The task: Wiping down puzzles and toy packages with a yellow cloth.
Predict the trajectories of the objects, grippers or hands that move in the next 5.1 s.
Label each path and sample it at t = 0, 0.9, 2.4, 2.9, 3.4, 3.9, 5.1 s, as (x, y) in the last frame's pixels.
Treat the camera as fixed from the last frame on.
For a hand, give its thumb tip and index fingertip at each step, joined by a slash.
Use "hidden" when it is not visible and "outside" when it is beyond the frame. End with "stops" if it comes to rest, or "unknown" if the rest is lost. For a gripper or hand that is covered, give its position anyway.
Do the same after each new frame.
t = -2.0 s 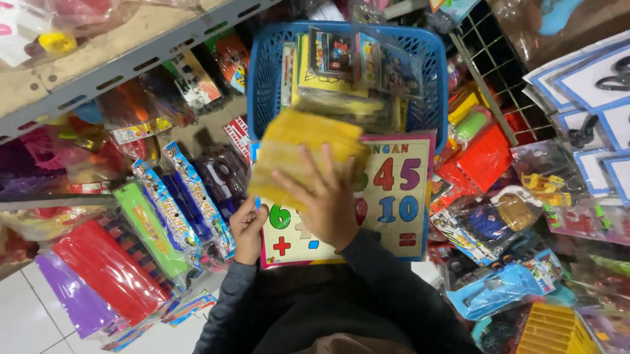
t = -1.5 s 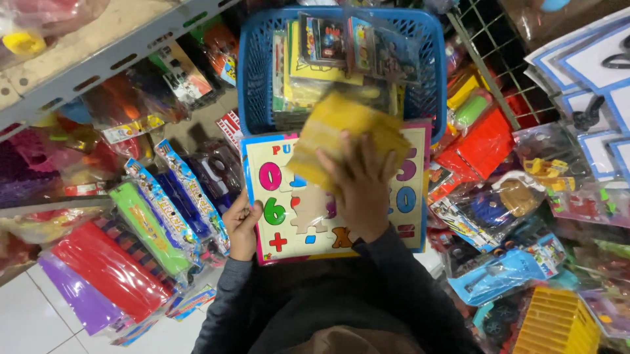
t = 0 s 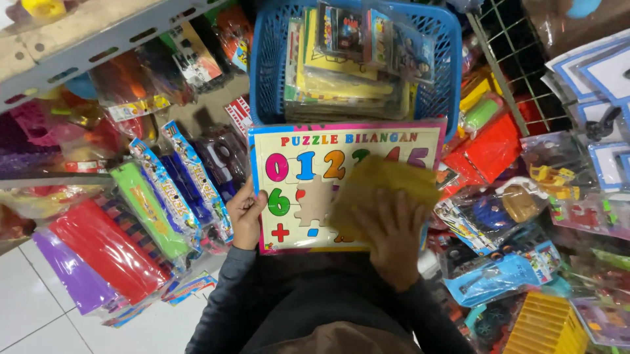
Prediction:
folded yellow cloth: (386, 197) (352, 231) (372, 131) (388, 168) (405, 218) (310, 215) (413, 135)
right hand: (378, 228)/(367, 201) (350, 259)/(325, 243) (355, 175)/(338, 146) (378, 207)/(364, 176) (383, 254)/(372, 229) (310, 242)/(281, 227) (368, 171)/(378, 135)

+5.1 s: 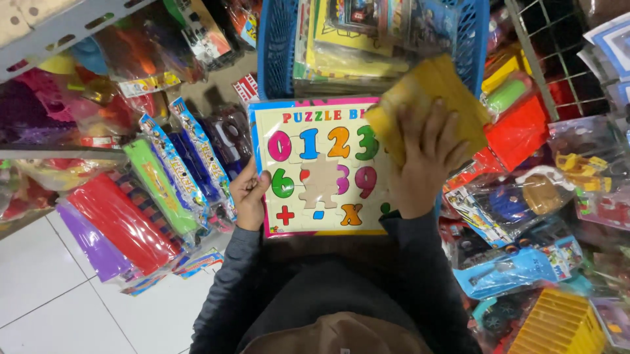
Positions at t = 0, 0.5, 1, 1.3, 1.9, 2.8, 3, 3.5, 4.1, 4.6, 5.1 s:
folded yellow cloth: (428, 113) (393, 174) (432, 188) (427, 206) (351, 223) (310, 165) (336, 119) (314, 120) (381, 150) (425, 182) (453, 181)
right hand: (378, 151)/(389, 112) (385, 204)/(372, 170) (407, 224)/(400, 193) (408, 244)/(391, 216) (355, 252)/(326, 236) (326, 188)/(283, 175) (325, 169)/(293, 134) (320, 155)/(287, 128) (373, 186)/(360, 151) (395, 223)/(395, 184) (446, 199)/(448, 180)

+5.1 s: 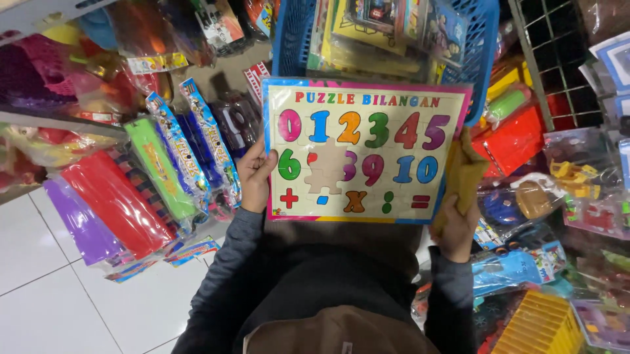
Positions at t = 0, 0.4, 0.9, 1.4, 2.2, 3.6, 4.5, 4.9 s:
folded yellow cloth: (461, 177) (529, 189) outside outside (580, 163) outside outside (517, 23)
plastic-wrapped number puzzle board: (360, 152) (388, 149) (516, 132) (528, 93) (423, 163) (427, 53) (425, 62) (412, 73)
left hand: (276, 155)/(270, 131) (283, 141)/(278, 114) (386, 92)/(344, 17) (485, 86)/(552, 0) (402, 201)/(397, 182) (371, 22)/outside (351, 7)/outside (367, 17)/outside
right hand: (453, 194)/(456, 177) (492, 222)/(518, 193) (579, 225)/outside (625, 156)/outside (480, 226)/(495, 201) outside (620, 100)/outside (562, 94)/(576, 41)

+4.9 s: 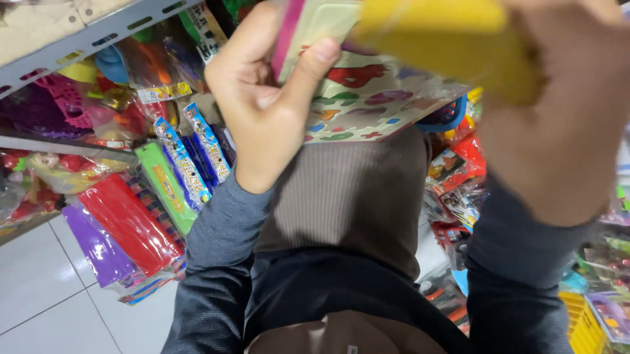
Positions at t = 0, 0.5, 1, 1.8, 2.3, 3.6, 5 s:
folded yellow cloth: (448, 41) (492, 71) (554, 58) (330, 135) (376, 187) (391, 210) (466, 192)
plastic-wrapped number puzzle board: (369, 84) (350, 72) (377, 74) (370, 62) (353, 177) (388, 162) (354, 206)
left hand: (329, 43)/(313, 14) (309, 49)/(294, 32) (258, 52)/(244, 40) (286, 126)/(271, 113) (265, 208)/(272, 193) (303, 218)/(300, 208) (262, 225)/(274, 213)
right hand: (492, 94)/(491, 52) (523, 78)/(521, 26) (573, 80)/(570, 53) (358, 126)/(371, 55) (355, 224)/(354, 191) (392, 243)/(386, 233) (422, 226)/(418, 203)

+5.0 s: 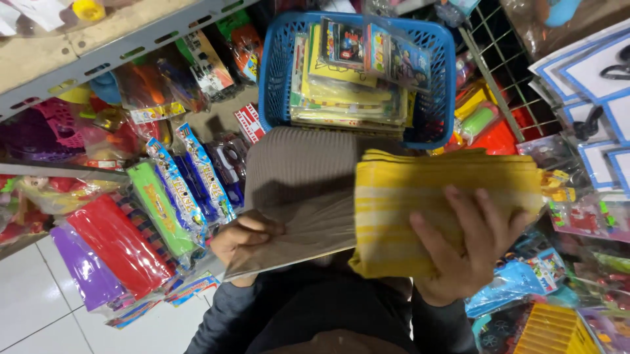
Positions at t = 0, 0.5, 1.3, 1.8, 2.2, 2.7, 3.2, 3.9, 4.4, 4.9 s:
folded yellow cloth: (441, 211) (448, 207) (544, 234) (434, 277) (458, 220) (408, 245) (485, 228) (475, 255) (391, 272) (447, 211)
plastic-wrapped number puzzle board: (340, 226) (334, 222) (372, 223) (423, 202) (365, 204) (347, 202) (358, 225) (385, 215) (406, 212) (347, 218)
left hand: (249, 249)/(262, 236) (241, 244)/(256, 232) (268, 233)/(263, 229) (357, 242)/(356, 217) (315, 226)/(324, 205) (320, 248)/(314, 239) (285, 273)/(289, 250) (301, 204)/(213, 166) (338, 282)/(340, 256) (301, 267)/(307, 245)
right hand: (403, 246)/(397, 223) (397, 234)/(394, 223) (523, 232)/(580, 217) (453, 301)/(463, 274) (461, 240)/(474, 223) (429, 264)/(432, 244) (508, 243)/(509, 218) (538, 278)/(517, 234) (408, 283)/(413, 273) (418, 244)/(423, 234)

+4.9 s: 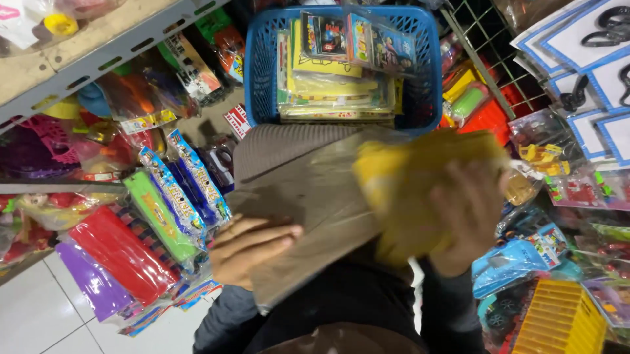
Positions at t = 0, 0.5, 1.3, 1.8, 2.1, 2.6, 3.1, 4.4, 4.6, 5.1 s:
folded yellow cloth: (428, 192) (412, 207) (404, 206) (378, 153) (327, 146) (307, 145) (388, 126) (400, 166) (358, 195) (394, 175)
plastic-wrapped number puzzle board: (330, 206) (323, 199) (333, 169) (341, 174) (348, 176) (350, 177) (339, 180) (334, 179) stops
left hand: (287, 258)/(292, 236) (281, 249)/(288, 235) (266, 181)/(250, 152) (276, 186)/(270, 159) (276, 184)/(269, 159) (281, 193)/(271, 167) (273, 189)/(264, 165) (264, 188)/(252, 162) stops
right hand: (402, 227)/(406, 216) (427, 210)/(435, 196) (414, 226)/(405, 211) (369, 197)/(354, 165) (330, 180)/(303, 156) (319, 168)/(290, 150) (374, 173)/(363, 142) (386, 207)/(378, 169) (362, 220)/(342, 195) (385, 214)/(376, 178)

